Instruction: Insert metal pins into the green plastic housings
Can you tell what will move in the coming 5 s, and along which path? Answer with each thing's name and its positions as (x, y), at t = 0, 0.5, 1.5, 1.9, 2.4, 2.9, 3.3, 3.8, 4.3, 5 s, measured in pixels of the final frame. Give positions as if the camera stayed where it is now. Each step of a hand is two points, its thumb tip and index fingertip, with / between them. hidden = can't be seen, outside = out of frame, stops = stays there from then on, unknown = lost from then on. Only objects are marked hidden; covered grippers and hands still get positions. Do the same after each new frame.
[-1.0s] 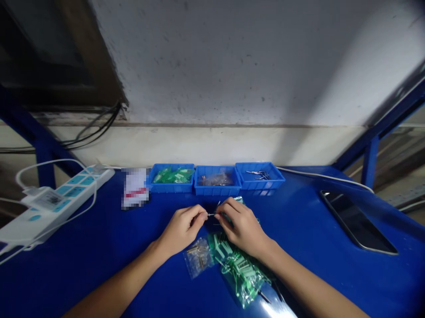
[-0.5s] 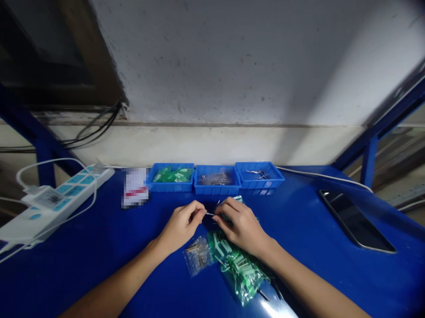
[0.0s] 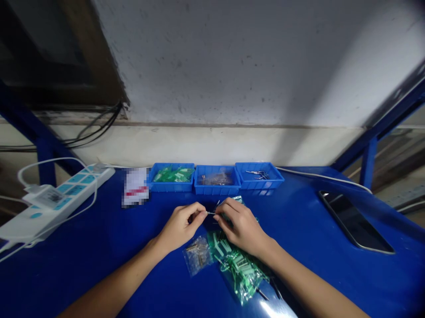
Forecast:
small clear bag of brass pins: (197, 255) (197, 255) (197, 255) (197, 255) (197, 255) (197, 255) (197, 255) (197, 255) (193, 252) (207, 219)
left hand: (206, 213)/(205, 218) (204, 211)/(204, 219) (205, 214)/(206, 220) (204, 212)/(204, 221) (209, 217)/(211, 220) (216, 226)/(220, 209) (215, 226)/(218, 217) (211, 221)/(212, 219) (206, 217)/(210, 215) (200, 206)/(203, 222)
right hand: (217, 217)/(216, 216) (218, 216)/(216, 216) (219, 215)/(217, 217) (220, 216)/(218, 217) (280, 172)/(279, 175) (245, 191)/(244, 187) (222, 216)/(222, 214) (227, 212)/(224, 206) (189, 264)/(190, 242) (213, 224)/(209, 228)

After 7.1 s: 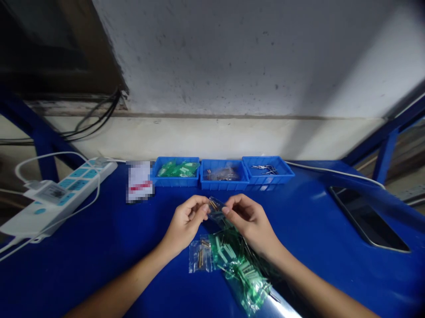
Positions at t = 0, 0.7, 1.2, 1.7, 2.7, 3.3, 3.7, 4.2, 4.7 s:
small clear bag of brass pins: (215, 209) (219, 219) (215, 212) (217, 213) (202, 197) (215, 229) (212, 215) (214, 218) (209, 209)
left hand: (207, 206)/(210, 205) (214, 216)/(218, 217) (213, 210)/(213, 208) (216, 211)/(214, 208) (201, 198)/(203, 195) (212, 223)/(221, 223) (211, 207)/(213, 206) (212, 212)/(215, 211) (206, 204)/(208, 201)
right hand: (224, 209)/(227, 207) (221, 221)/(224, 225) (219, 213)/(225, 218) (223, 211)/(228, 215) (228, 214)/(232, 214) (223, 214)/(228, 219) (223, 217)/(226, 216) (226, 219)/(228, 219) (221, 223)/(222, 222)

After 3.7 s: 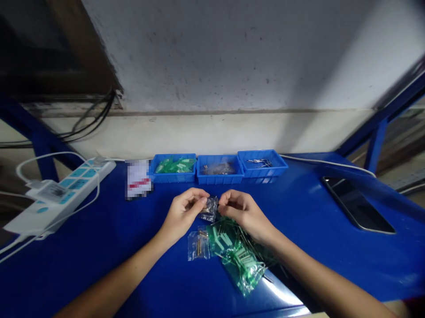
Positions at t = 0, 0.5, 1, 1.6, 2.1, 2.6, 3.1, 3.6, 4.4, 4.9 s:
small clear bag of brass pins: (209, 208) (211, 211) (206, 203) (193, 192) (213, 198) (216, 167) hidden hidden hidden hidden
small clear bag of brass pins: (199, 246) (199, 246) (199, 246) (199, 246) (199, 246) (199, 246) (198, 244) (198, 197) (215, 203) (218, 206)
left hand: (206, 199)/(208, 199) (207, 204)/(210, 203) (202, 196)/(203, 194) (188, 191)/(190, 190) (207, 202)/(215, 203) (213, 173)/(214, 165) (206, 243)/(209, 232) (200, 193)/(196, 194) (212, 206)/(213, 201) (210, 207)/(214, 210)
right hand: (217, 207)/(220, 206) (221, 209)/(223, 210) (216, 213)/(216, 213) (217, 204)/(218, 215) (223, 206)/(221, 208) (233, 201)/(229, 201) (235, 191)/(230, 190) (220, 201)/(217, 202) (218, 207)/(216, 200) (222, 202)/(218, 204)

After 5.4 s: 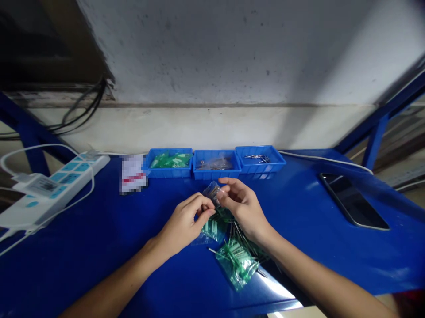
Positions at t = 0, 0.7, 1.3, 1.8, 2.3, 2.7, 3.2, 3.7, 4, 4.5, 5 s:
small clear bag of brass pins: (213, 193) (213, 193) (211, 194) (209, 199) (211, 196) (207, 200) (209, 199) (209, 197) (213, 195) (212, 198) (209, 206)
left hand: (211, 209)/(212, 212) (213, 204)/(204, 200) (212, 207)/(197, 188) (216, 211)/(210, 199) (203, 191)/(210, 196) (203, 194)/(201, 188) (203, 193)/(204, 194) (206, 196)/(207, 201) (208, 199)/(199, 190) (206, 206)/(199, 204) (206, 193)/(211, 201)
right hand: (217, 194)/(219, 183) (217, 193)/(217, 186) (217, 195)/(217, 190) (215, 197)/(214, 193) (222, 196)/(221, 197) (220, 201)/(215, 200) (218, 198)/(215, 200) (221, 199)/(213, 201) (219, 200)/(215, 189) (216, 196)/(217, 198) (223, 204)/(212, 211)

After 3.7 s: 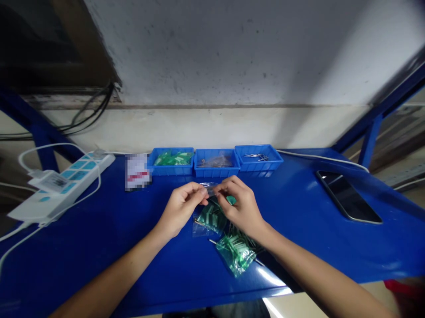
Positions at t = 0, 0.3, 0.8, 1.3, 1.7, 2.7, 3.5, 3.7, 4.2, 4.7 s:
small clear bag of brass pins: (209, 189) (213, 187) (212, 190) (210, 197) (208, 186) (213, 195) (213, 161) hidden hidden hidden
bag of green plastic housings: (212, 218) (212, 218) (212, 218) (212, 218) (212, 218) (212, 218) (212, 218) (212, 218) (204, 207) (208, 190)
left hand: (206, 190)/(207, 194) (209, 192)/(200, 185) (207, 199)/(200, 197) (206, 188)/(211, 196) (208, 191)/(207, 187) (211, 198)/(213, 199) (214, 204)/(207, 192) (210, 202)/(203, 199) (205, 206)/(204, 198) (202, 197)/(204, 198)
right hand: (221, 193)/(213, 194) (219, 194)/(215, 183) (216, 189)/(217, 191) (223, 197)/(213, 203) (218, 196)/(218, 176) (221, 202)/(212, 192) (238, 162)/(235, 152) (247, 174)/(240, 170) (239, 182)/(237, 177) (238, 199)/(235, 181)

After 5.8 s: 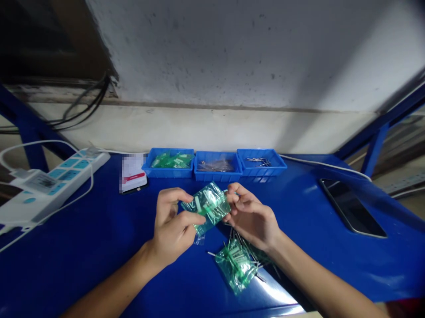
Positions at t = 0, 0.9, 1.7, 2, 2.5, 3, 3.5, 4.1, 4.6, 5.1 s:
bag of green plastic housings: (208, 207) (215, 206) (213, 209) (213, 210) (215, 201) (214, 211) (214, 205) (222, 190) (173, 163) (173, 163)
small clear bag of brass pins: (199, 238) (199, 238) (199, 238) (199, 238) (199, 238) (199, 238) (199, 238) (198, 228) (197, 221) (207, 202)
left hand: (193, 209)/(204, 222) (188, 200)/(194, 193) (217, 216)/(218, 217) (218, 217)/(217, 218) (208, 195)/(218, 212) (200, 209)/(219, 198) (205, 195)/(211, 201) (212, 216)/(221, 203) (197, 220)/(198, 214) (199, 208)/(206, 219)
right hand: (238, 207)/(234, 194) (231, 199)/(235, 208) (221, 211)/(228, 219) (222, 212)/(229, 219) (222, 216)/(219, 221) (224, 196)/(225, 214) (228, 213)/(211, 205) (229, 189)/(226, 192) (191, 173)/(186, 162) (207, 203)/(205, 193)

